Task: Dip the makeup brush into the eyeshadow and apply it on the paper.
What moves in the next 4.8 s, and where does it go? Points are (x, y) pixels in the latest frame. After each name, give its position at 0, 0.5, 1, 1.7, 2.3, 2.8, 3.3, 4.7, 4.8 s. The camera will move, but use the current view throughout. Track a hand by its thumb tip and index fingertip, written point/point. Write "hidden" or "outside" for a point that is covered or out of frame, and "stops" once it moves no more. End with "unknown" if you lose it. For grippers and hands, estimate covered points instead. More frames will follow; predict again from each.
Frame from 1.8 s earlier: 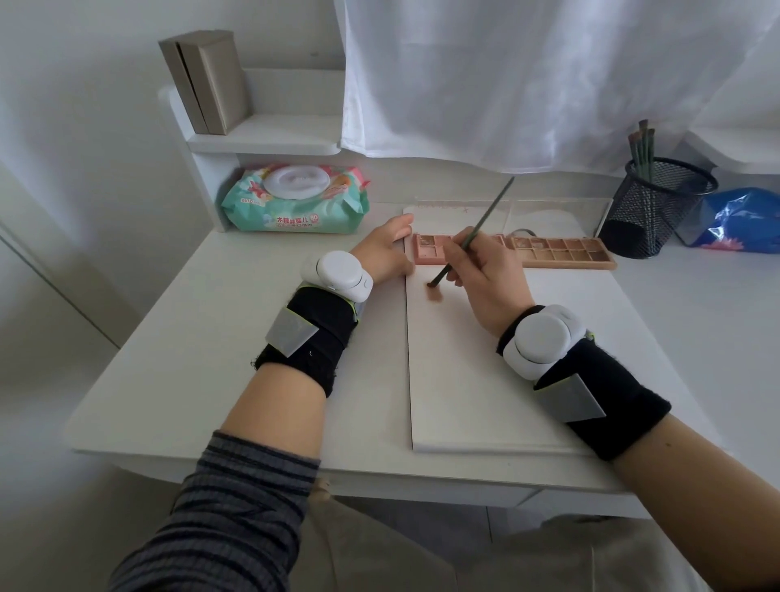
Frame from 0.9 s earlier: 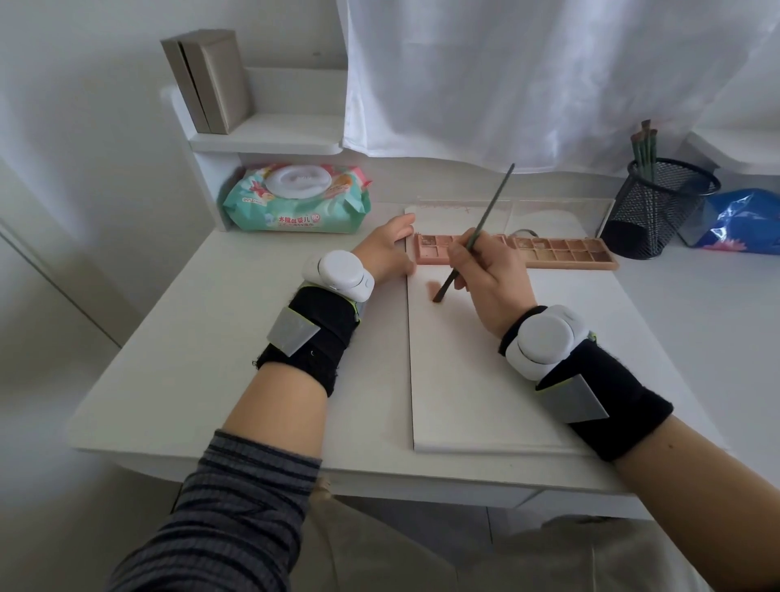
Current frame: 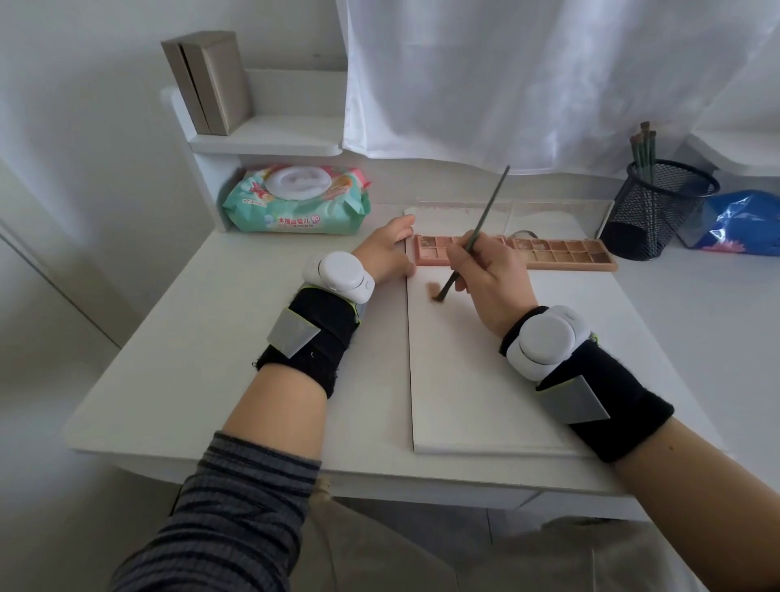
green makeup brush: (474, 236) (482, 232) (475, 237) (545, 197) (536, 221) (531, 225) (535, 224) (518, 225) (511, 232)
left hand: (409, 273)/(410, 221) (409, 271)/(406, 219) (433, 258)/(407, 216) (437, 260)/(410, 215) stops
right hand: (451, 242)/(452, 261) (456, 237)/(455, 253) (452, 243)/(450, 257) (507, 199)/(503, 206) (508, 222)/(504, 230) (502, 227)/(495, 237) (506, 224)/(502, 235) (490, 231)/(484, 247) (483, 240)/(479, 255)

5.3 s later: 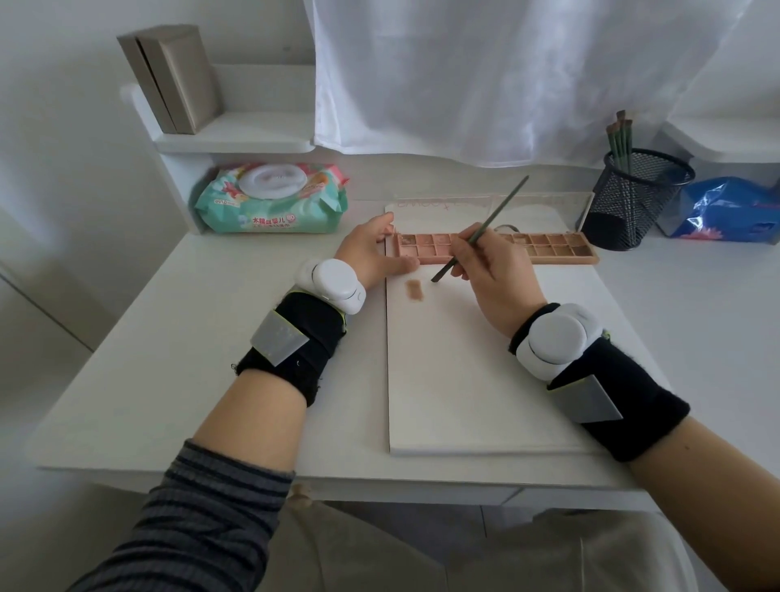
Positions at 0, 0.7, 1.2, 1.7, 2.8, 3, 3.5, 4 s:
right hand: (454, 238)/(448, 250) (453, 242)/(449, 258) (453, 242)/(451, 259) (455, 238)/(451, 257) (458, 238)/(458, 264) (460, 238)/(456, 255) (454, 239)/(452, 259) (454, 239)/(452, 263)

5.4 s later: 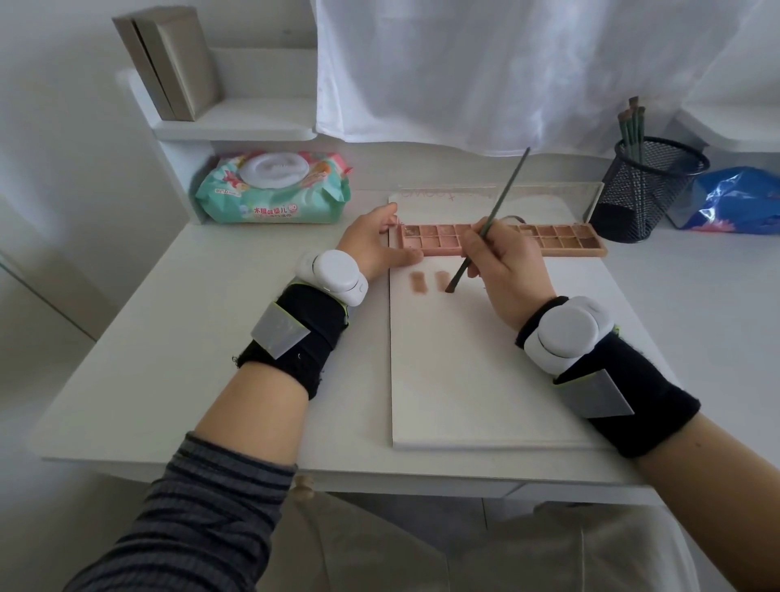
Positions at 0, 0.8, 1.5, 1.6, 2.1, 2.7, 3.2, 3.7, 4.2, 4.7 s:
green makeup brush: (490, 221) (488, 223) (497, 218) (487, 225) (491, 221) (496, 219) (492, 224) (508, 202) stops
right hand: (463, 228)/(465, 254) (460, 229)/(461, 255) (467, 225)/(464, 250) (460, 233)/(458, 253) (461, 229)/(461, 253) (466, 225)/(464, 247) (463, 229)/(462, 255) (476, 208)/(473, 218) (471, 212)/(467, 227) (473, 209)/(469, 221)

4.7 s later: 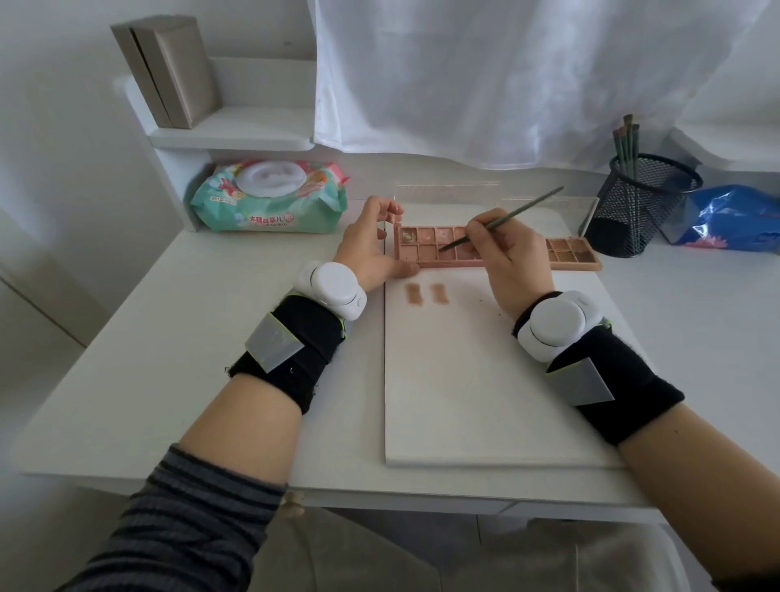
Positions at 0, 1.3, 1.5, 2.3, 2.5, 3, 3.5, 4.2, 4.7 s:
green makeup brush: (501, 220) (507, 217) (529, 205) (515, 242) stops
right hand: (470, 222)/(465, 234) (478, 221)/(473, 236) (495, 206)/(490, 222) (485, 250)/(483, 266) (489, 247)/(486, 269) (490, 246)/(488, 268) (490, 245)/(487, 262) (486, 250)/(485, 271) (491, 250)/(488, 270)

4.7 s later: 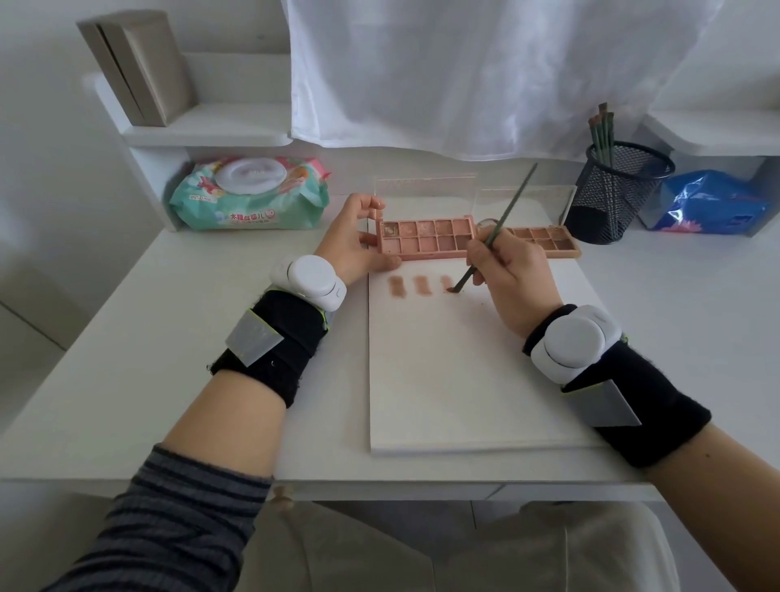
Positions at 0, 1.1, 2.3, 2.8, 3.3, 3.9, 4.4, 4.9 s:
green makeup brush: (496, 229) (501, 227) (498, 231) (507, 226) (531, 202) (463, 231) (462, 236) (470, 227)
right hand: (471, 240)/(469, 260) (471, 236)/(467, 249) (469, 240)/(466, 257) (476, 232)/(472, 252) (489, 209)/(488, 214) (441, 225)/(432, 232) (439, 231)/(432, 241) (446, 224)/(442, 235)

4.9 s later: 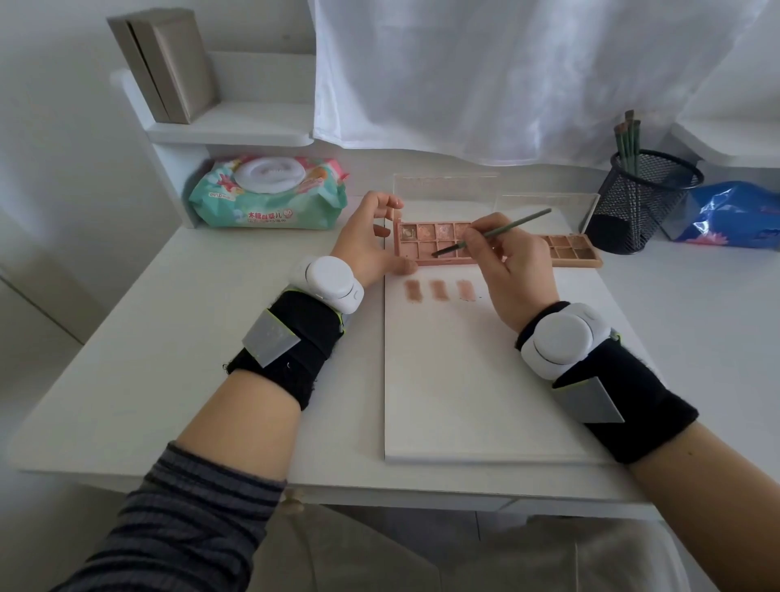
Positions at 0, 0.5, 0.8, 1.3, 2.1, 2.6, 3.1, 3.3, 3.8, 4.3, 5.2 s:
green makeup brush: (491, 233) (508, 223) (527, 216) (559, 229) (546, 238) stops
right hand: (467, 230)/(463, 240) (483, 216)/(480, 230) (514, 205)/(506, 222) (537, 229)/(528, 245) (524, 234)/(519, 255) (525, 234)/(523, 259) (526, 237)/(525, 265) (529, 235)/(522, 254) stops

